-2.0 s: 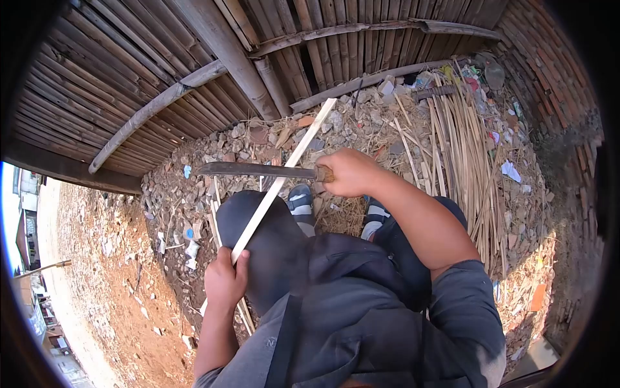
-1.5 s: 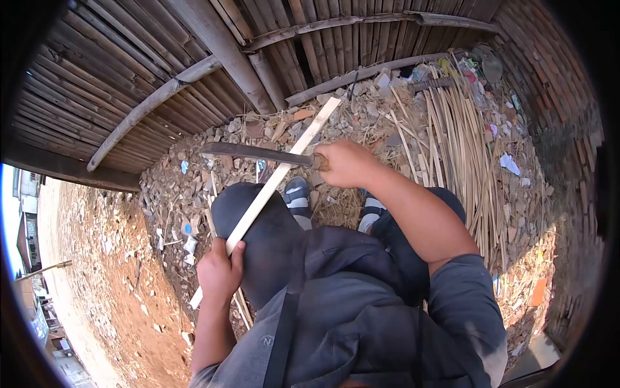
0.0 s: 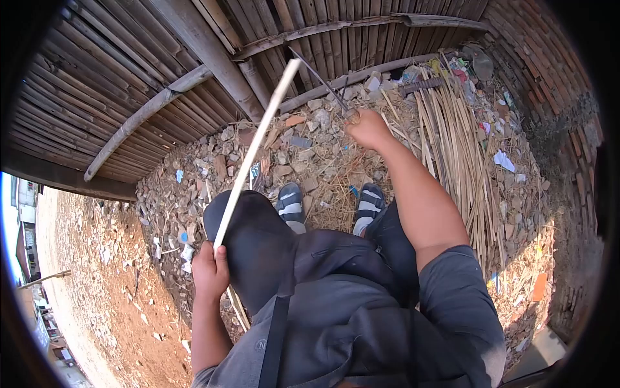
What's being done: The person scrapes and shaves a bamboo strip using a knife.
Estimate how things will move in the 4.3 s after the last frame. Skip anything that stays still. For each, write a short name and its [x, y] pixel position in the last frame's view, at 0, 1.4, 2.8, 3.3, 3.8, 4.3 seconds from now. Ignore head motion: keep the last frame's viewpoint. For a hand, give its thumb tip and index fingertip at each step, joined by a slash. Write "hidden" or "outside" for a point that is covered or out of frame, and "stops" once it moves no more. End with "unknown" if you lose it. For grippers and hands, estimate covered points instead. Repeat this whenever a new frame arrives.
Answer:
pale bamboo strip: [246, 166] [254, 188] [246, 176] [248, 178] [249, 181] [250, 182]
long knife with wooden handle: [327, 87] [275, 143] [317, 104] [310, 81] [265, 156] [264, 164]
left hand: [222, 243]/[215, 255] [224, 263]/[217, 274] [217, 258]/[212, 269] [213, 256]/[223, 276] [220, 256]/[210, 265] [224, 256]/[214, 269]
right hand: [349, 128]/[350, 118] [317, 170]/[313, 154] [347, 139]/[350, 125] [326, 129]/[338, 114] [306, 174]/[308, 159] [309, 180]/[302, 164]

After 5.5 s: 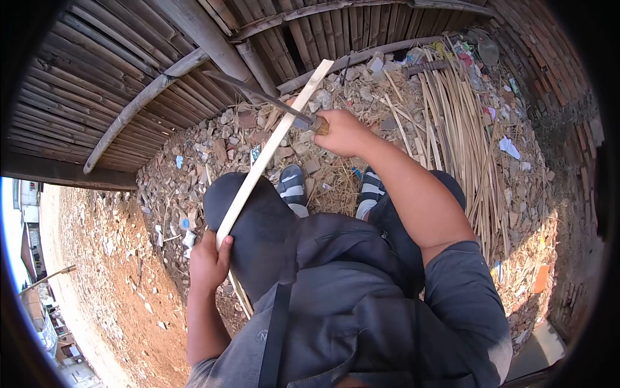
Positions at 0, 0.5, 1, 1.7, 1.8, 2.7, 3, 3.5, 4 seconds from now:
pale bamboo strip: [262, 162] [266, 164] [253, 151] [255, 155] [255, 155] [263, 157] stops
long knife with wooden handle: [280, 105] [277, 131] [328, 69] [271, 126] [274, 120] [278, 120] [291, 103] [293, 101] [317, 71]
right hand: [317, 138]/[316, 122] [334, 139]/[327, 127] [343, 109]/[355, 96] [311, 147]/[305, 132] [311, 144]/[309, 129] [328, 138]/[325, 121] [331, 131]/[328, 113] [339, 124]/[334, 113] [344, 117]/[341, 108]

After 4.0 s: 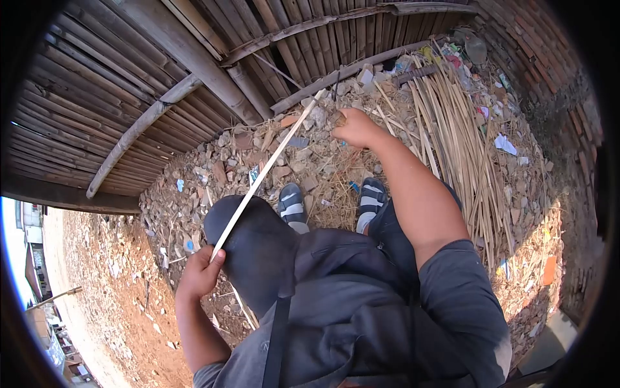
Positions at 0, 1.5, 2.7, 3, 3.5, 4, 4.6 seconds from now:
long knife with wooden handle: [305, 91] [295, 111] [274, 153] [281, 122] [281, 123] [276, 146] [273, 144]
right hand: [334, 135]/[331, 126] [333, 142]/[330, 129] [325, 154]/[323, 144] [324, 148]/[321, 135] [328, 145]/[325, 130] [326, 154]/[321, 140] [325, 158]/[315, 141]

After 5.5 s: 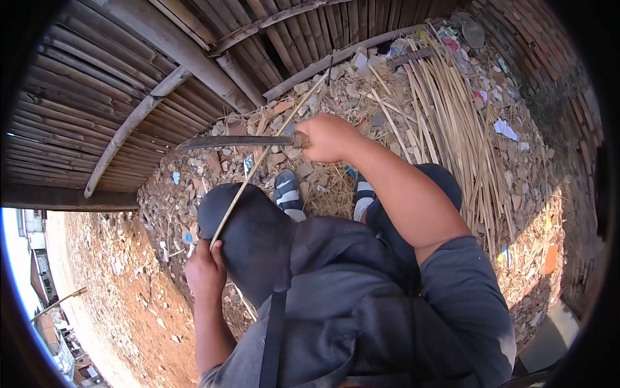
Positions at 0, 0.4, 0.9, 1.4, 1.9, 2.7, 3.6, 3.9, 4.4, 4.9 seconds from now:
pale bamboo strip: [255, 169] [249, 169] [258, 165] [260, 162] [260, 164] [241, 165] [248, 167] [256, 163] [250, 167] [258, 163]
long knife with wooden handle: [257, 141] [270, 112] [286, 105] [273, 114] [298, 85] [240, 144] [255, 130] [252, 143] stops
right hand: [309, 150]/[305, 138] [313, 139]/[309, 132] [328, 128]/[323, 121] [323, 135]/[317, 121] [340, 124]/[338, 113] [290, 159]/[286, 139] [297, 153]/[296, 147] [301, 161]/[298, 154] [292, 159]/[290, 151] [297, 161]/[296, 152]

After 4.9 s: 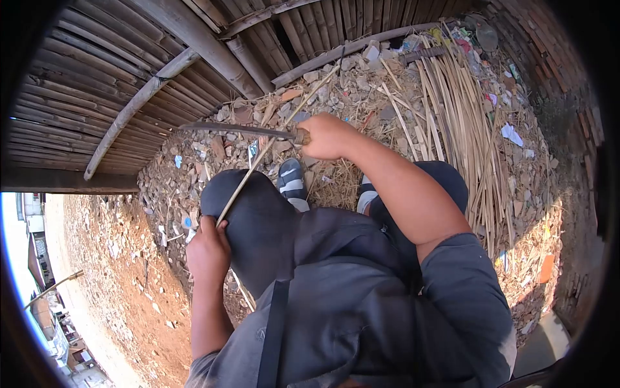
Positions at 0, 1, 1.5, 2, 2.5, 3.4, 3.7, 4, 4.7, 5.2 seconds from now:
pale bamboo strip: [265, 149] [258, 143] [259, 150] [264, 147] [253, 145] [253, 154] [257, 150] [253, 152] [257, 151] [252, 148]
long knife with wooden handle: [260, 131] [262, 120] [293, 90] [296, 81] [354, 46] [291, 93] [270, 118] [287, 87] [280, 104] [269, 118]
left hand: [220, 222]/[211, 226] [219, 219]/[212, 224] [219, 220]/[209, 225] [218, 221]/[208, 225] [209, 232]/[204, 234] [221, 235]/[205, 244] stops
right hand: [307, 150]/[306, 140] [311, 141]/[306, 132] [332, 120]/[328, 111] [336, 114]/[335, 99] [357, 87]/[361, 80] [333, 122]/[329, 110] [328, 127]/[325, 113] [331, 116]/[328, 103] [331, 116]/[329, 105] [325, 128]/[318, 114]

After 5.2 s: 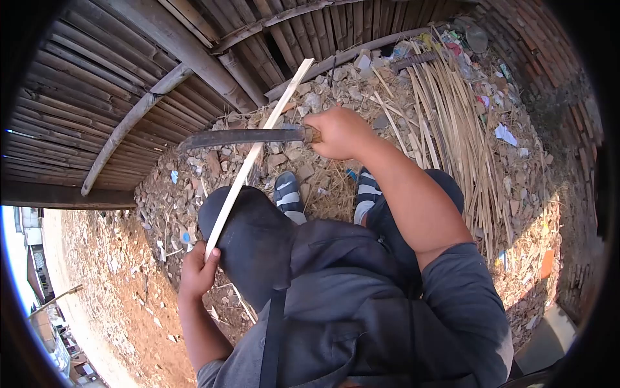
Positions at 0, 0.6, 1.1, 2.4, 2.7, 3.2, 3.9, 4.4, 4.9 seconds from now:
pale bamboo strip: [247, 165] [248, 174] [252, 169] [260, 156] [267, 128] [255, 96] [331, 43] [274, 80] [247, 189]
long knife with wooden handle: [263, 135] [274, 106] [267, 124] [279, 111] [294, 74] [290, 65] [385, 11] [359, 14] [250, 167]
left hand: [217, 248]/[209, 260] [218, 248]/[204, 261] [222, 247]/[207, 259] [205, 172]/[185, 162] [215, 141]/[193, 130] [215, 104]/[181, 65] [343, 131]/[344, 128] [264, 152]/[271, 163] [234, 267]/[229, 269]
right hand: [319, 143]/[311, 128] [315, 136]/[310, 124] [312, 147]/[306, 132] [340, 140]/[328, 131] [341, 124]/[334, 115] [324, 116]/[324, 100] [341, 81]/[352, 76] [350, 78]/[355, 65] [298, 174]/[294, 158]

